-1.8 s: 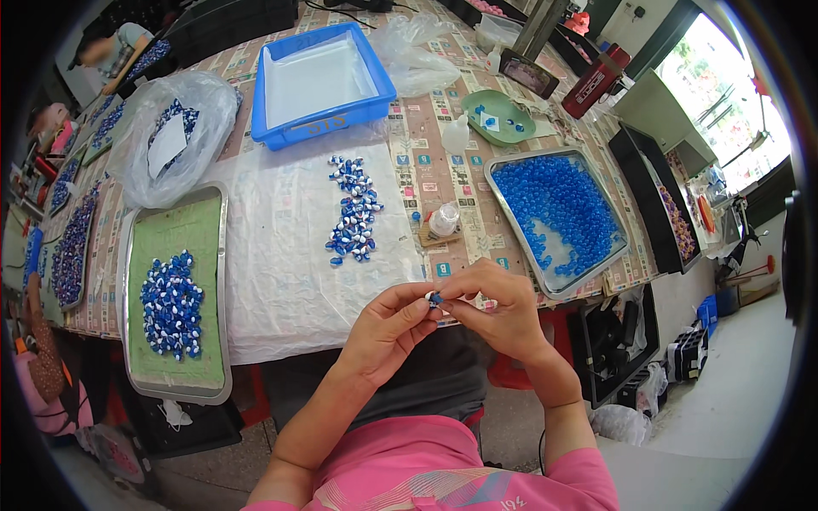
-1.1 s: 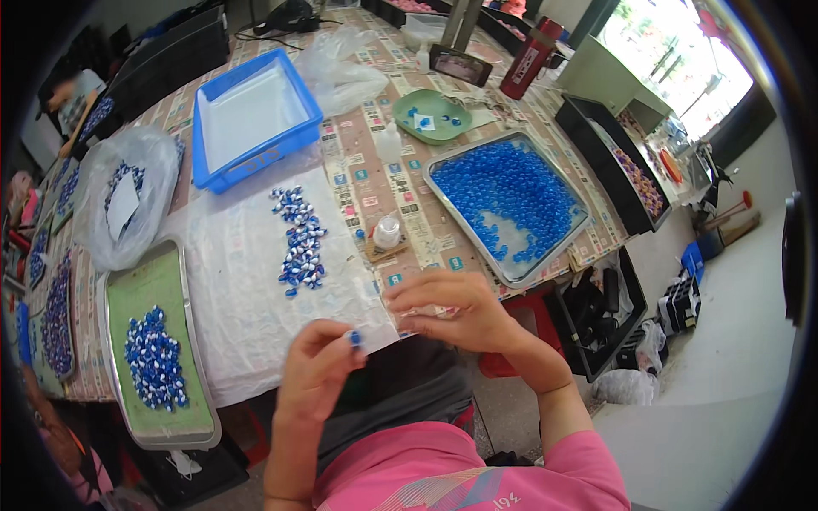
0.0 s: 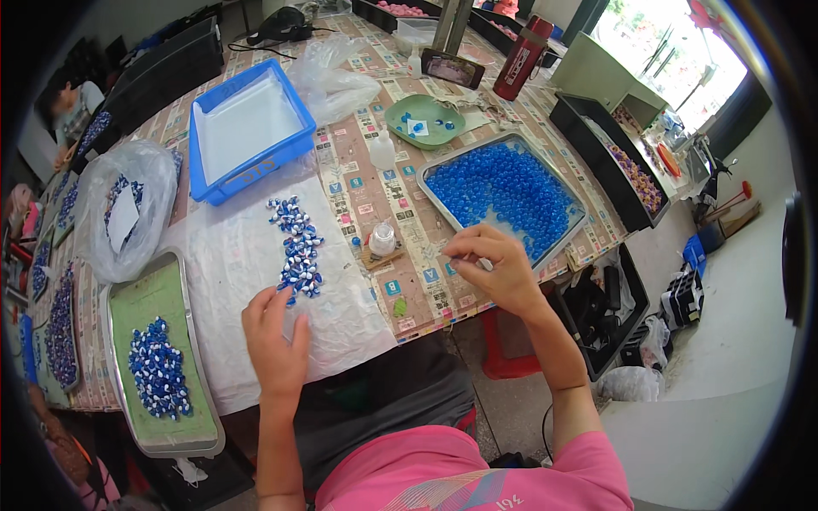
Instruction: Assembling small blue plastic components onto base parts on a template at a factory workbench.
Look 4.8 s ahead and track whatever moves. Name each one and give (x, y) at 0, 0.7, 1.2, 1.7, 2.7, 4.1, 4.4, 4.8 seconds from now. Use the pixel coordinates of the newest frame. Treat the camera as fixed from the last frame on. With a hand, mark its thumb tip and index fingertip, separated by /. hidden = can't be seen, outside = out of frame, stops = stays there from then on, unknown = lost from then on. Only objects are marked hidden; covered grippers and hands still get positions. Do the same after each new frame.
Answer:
small translucent blue cap: (445, 257) (399, 281) (382, 295) (387, 290) (346, 247) (233, 342) hidden hidden
blue and white base part: hidden (294, 318) (331, 327) (335, 328) (323, 339) (229, 345) hidden hidden
left hand: (296, 319)/(287, 294) (295, 327)/(293, 311) (324, 334)/(331, 315) (329, 335)/(334, 318) (314, 348)/(318, 329) (229, 356)/(221, 344) (143, 387)/(135, 378) (188, 358)/(178, 345)
right hand: (458, 263)/(452, 250) (404, 293)/(394, 278) (390, 304)/(381, 286) (395, 300)/(389, 286) (354, 254)/(347, 241) (445, 280)/(438, 267) (511, 233)/(506, 223) (498, 235)/(493, 223)

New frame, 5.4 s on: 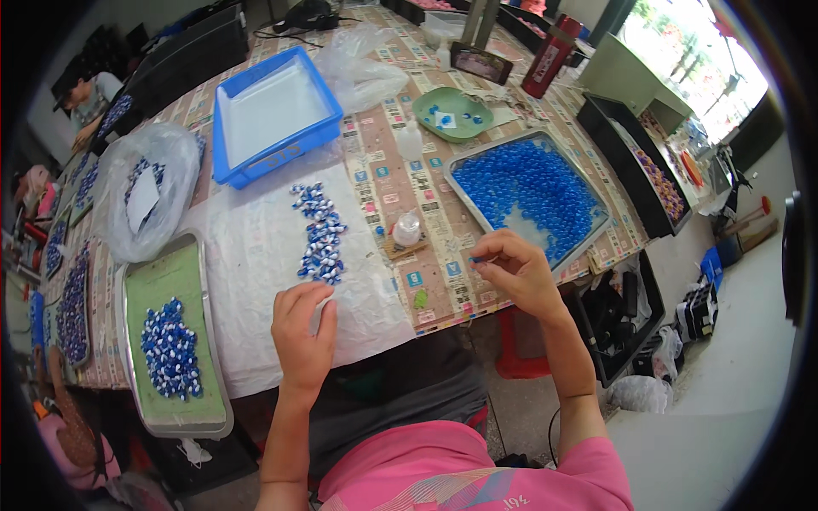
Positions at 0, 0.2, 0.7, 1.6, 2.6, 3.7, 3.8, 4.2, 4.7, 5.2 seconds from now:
small translucent blue cap: (476, 259) (432, 282) (415, 276) (378, 237) (394, 330) hidden hidden hidden hidden hidden
blue and white base part: hidden hidden hidden (355, 327) (392, 333) hidden hidden hidden hidden hidden
small translucent blue cap: hidden hidden hidden hidden hidden hidden (513, 213) (450, 258) (413, 264) (386, 225)
left hand: (328, 308)/(327, 293) (312, 297)/(310, 282) (322, 276)/(323, 265) (339, 325)/(354, 312) (380, 332)/(389, 321) (178, 346)/(170, 334) (213, 339)/(204, 325) (300, 310)/(298, 295) (313, 276)/(309, 267) (318, 284)/(321, 277)
right hand: (482, 269)/(475, 252) (441, 287)/(434, 275) (423, 286)/(415, 273) (391, 245)/(382, 235) (408, 334)/(403, 330) (521, 217)/(516, 205) (520, 222)/(514, 207) (456, 266)/(449, 254) (420, 273)/(413, 259) (397, 229)/(392, 218)

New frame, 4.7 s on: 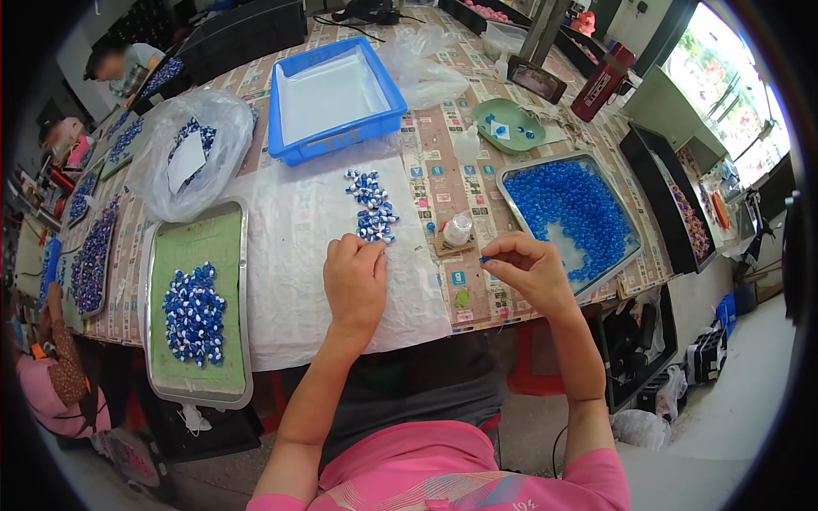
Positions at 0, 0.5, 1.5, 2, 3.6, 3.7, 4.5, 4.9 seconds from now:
small translucent blue cap: (484, 259) (466, 221) (459, 224) (442, 301) hidden hidden hidden hidden
small translucent blue cap: hidden hidden hidden hidden hidden hidden (551, 258) (509, 267)
left hand: (383, 259)/(381, 249) (390, 267)/(395, 259) (412, 304)/(419, 289) (424, 305)/(434, 293) (190, 326)/(182, 317) (191, 324)/(184, 315) (406, 291)/(413, 276) (389, 296)/(393, 281)
right hand: (490, 268)/(485, 255) (475, 226)/(472, 215) (467, 233)/(466, 222) (455, 307)/(452, 295) (576, 238)/(572, 231) (575, 239)/(571, 232) (551, 265)/(549, 249) (519, 277)/(515, 262)

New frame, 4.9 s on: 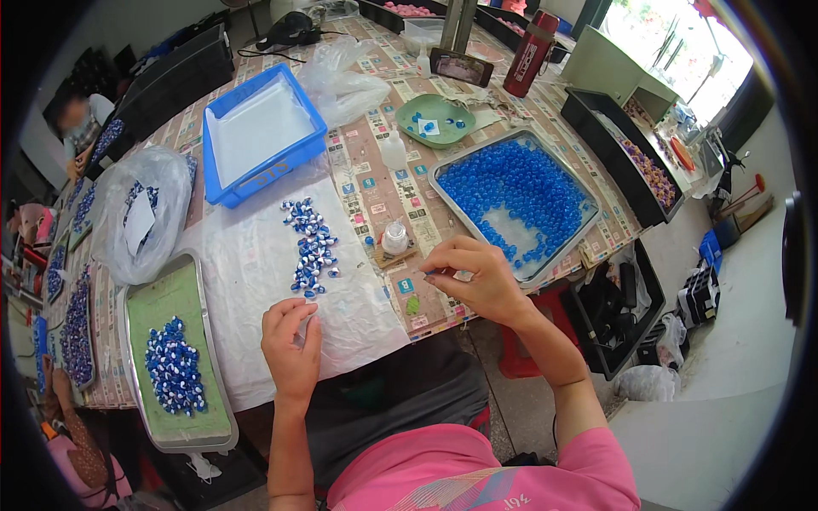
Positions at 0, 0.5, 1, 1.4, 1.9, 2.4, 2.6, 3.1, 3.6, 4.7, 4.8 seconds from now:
small translucent blue cap: (422, 272) (393, 291) (388, 242) (366, 233) (355, 313) (363, 329) (372, 331) (304, 338) hidden hidden hidden
blue and white base part: hidden (299, 294) (318, 300) (324, 330) (347, 323) (364, 332) (368, 334) (300, 340) hidden hidden hidden
small translucent blue cap: hidden hidden hidden hidden hidden hidden hidden hidden hidden (452, 264) (437, 271)
left hand: (314, 323)/(313, 308) (293, 305)/(292, 294) (313, 307)/(311, 301) (318, 333)/(322, 322) (336, 328)/(343, 311) (355, 334)/(362, 319) (359, 334)/(366, 322) (285, 343)/(285, 335) (161, 382)/(155, 374) (309, 303)/(303, 285) (304, 306)/(298, 288)
right hand: (435, 280)/(427, 266) (401, 295)/(392, 282) (398, 247)/(391, 235) (374, 236)/(366, 225) (369, 312)/(360, 300) (378, 333)/(370, 323) (383, 334)/(377, 329) (431, 284)/(423, 272) (500, 215)/(494, 207) (458, 269)/(452, 258) (444, 277)/(437, 263)

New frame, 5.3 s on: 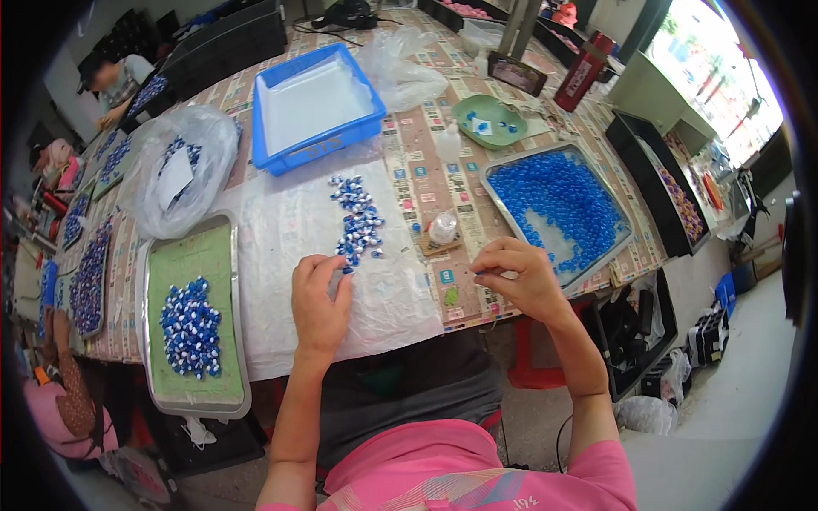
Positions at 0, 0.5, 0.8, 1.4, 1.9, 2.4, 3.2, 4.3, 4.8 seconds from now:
translucent squeeze glue bottle: (447, 143) (447, 143) (447, 143) (447, 143) (447, 143) (447, 143) (448, 138) (493, 227) (492, 226)
small translucent blue cap: (474, 275) (470, 262) (461, 227) (431, 225) (426, 300) (434, 313) hidden hidden hidden
blue and white base part: hidden hidden (364, 265) (394, 301) (423, 305) (430, 316) hidden hidden hidden
left hand: (342, 280)/(339, 261) (352, 264)/(348, 253) (367, 273)/(364, 262) (386, 304)/(395, 289) (414, 304)/(422, 291) (422, 317)/(428, 303) (165, 342)/(159, 331) (355, 373)/(357, 364) (349, 366)/(352, 357)
right hand: (481, 281)/(478, 269) (478, 268)/(472, 255) (468, 232)/(463, 220) (443, 231)/(436, 220) (439, 307)/(433, 296) (447, 318)/(443, 311) (443, 154)/(448, 131) (507, 297)/(520, 261) (501, 289)/(511, 256)

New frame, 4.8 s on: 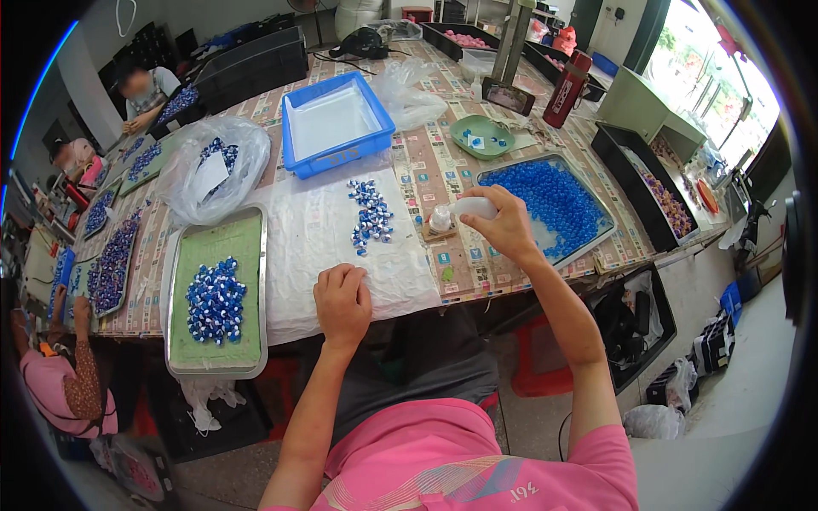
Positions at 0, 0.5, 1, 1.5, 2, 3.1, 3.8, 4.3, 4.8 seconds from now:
translucent squeeze glue bottle: (474, 208) (479, 203) (453, 166) (440, 155) stops
small translucent blue cap: hidden hidden hidden hidden hidden (535, 215) (432, 215) (413, 214) (414, 213)
left hand: (360, 282)/(363, 273) (358, 279)/(360, 268) (367, 264)/(370, 253) (366, 248)/(369, 234) (362, 277)/(365, 265) (384, 266)/(387, 252) (418, 217)/(424, 213) (407, 213)/(407, 210) (411, 214)/(406, 210)
right hand: (465, 219)/(470, 197) (467, 208)/(473, 189) (452, 162)/(452, 150) (440, 138)/(447, 125) (565, 215)/(565, 192) (531, 223)/(535, 206) (432, 221)/(433, 206) (417, 219)/(415, 205) (419, 219)/(417, 203)

